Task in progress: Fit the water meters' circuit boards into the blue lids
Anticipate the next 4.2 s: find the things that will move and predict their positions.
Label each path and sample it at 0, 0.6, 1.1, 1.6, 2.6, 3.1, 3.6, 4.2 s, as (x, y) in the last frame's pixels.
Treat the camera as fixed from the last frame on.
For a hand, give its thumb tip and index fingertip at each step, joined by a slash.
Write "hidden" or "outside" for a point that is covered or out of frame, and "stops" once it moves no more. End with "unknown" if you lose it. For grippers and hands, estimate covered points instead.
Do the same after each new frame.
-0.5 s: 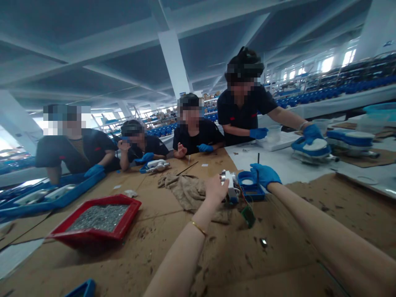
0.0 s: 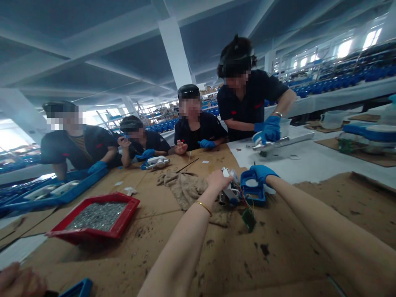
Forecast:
thin black stick: (255, 167) (301, 229) outside outside outside outside hidden hidden
white water meter: (230, 186) (179, 259) outside (170, 282) outside outside outside outside
blue meter lid: (252, 187) (266, 232) (261, 292) outside outside stops
green circuit board: (249, 219) outside outside outside outside outside outside outside
left hand: (232, 176)/(222, 177) outside/(61, 259) outside outside outside unknown
right hand: (250, 178)/(252, 176) (284, 234)/(291, 230) outside/(296, 285) outside outside outside outside outside/(243, 296)

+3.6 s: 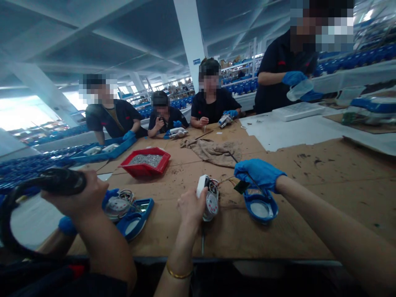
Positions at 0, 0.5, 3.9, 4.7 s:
thin black stick: hidden hidden (301, 170) (276, 158)
white water meter: (209, 198) (210, 200) (209, 208) (209, 208)
left hand: (202, 188)/(198, 195) (236, 179)/(237, 180) (238, 191)/(243, 192) (238, 189)/(242, 191)
right hand: (240, 175)/(238, 179) (243, 175)/(241, 178) (284, 163)/(280, 162) (261, 162)/(261, 171)

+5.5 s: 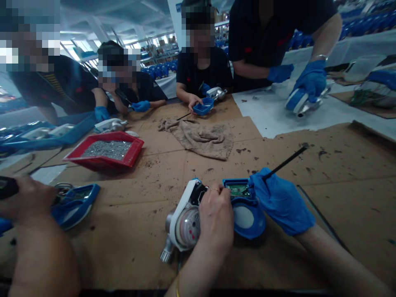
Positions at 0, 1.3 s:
thin black stick: (275, 170) (307, 210)
left hand: (222, 193)/(226, 195) (213, 186)/(211, 193)
right hand: (257, 177)/(259, 188) (278, 203)/(271, 205)

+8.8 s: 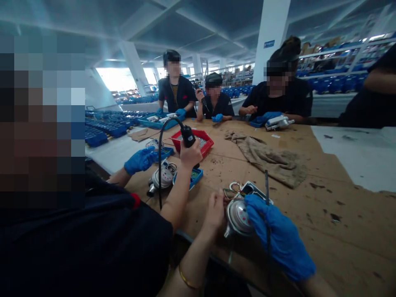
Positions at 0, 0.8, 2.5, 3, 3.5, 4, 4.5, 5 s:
thin black stick: (268, 223) (275, 226) hidden (369, 220) (363, 253) outside (383, 227) (336, 223)
white water meter: (243, 211) (246, 213) (254, 208) (249, 214) (256, 215) (269, 218) (258, 214) (259, 217)
blue meter lid: hidden hidden hidden (335, 197) (328, 213) (317, 235) (329, 248) (329, 248)
green circuit board: hidden hidden (252, 165) (249, 169) (259, 171) (270, 172) (317, 197) (302, 213)

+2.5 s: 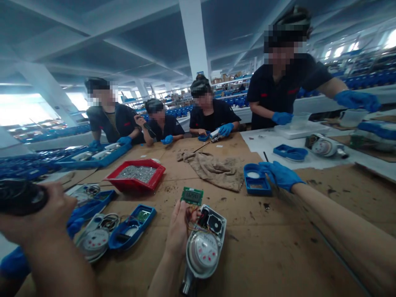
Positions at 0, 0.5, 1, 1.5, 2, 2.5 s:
thin black stick: hidden (286, 204) (288, 241) outside (283, 221) (266, 223)
white water meter: (205, 243) (209, 246) (213, 246) (218, 251) (209, 251) (213, 251)
blue meter lid: hidden (265, 193) (262, 214) (256, 246) (265, 257) (265, 257)
green circuit board: (192, 196) (195, 197) (203, 197) (208, 198) (246, 208) (245, 226)
left hand: (147, 200)/(181, 195) outside/(48, 194) (83, 183)/(111, 188) (203, 203)/(211, 212) (239, 219)/(239, 203) (250, 238)/(255, 247)

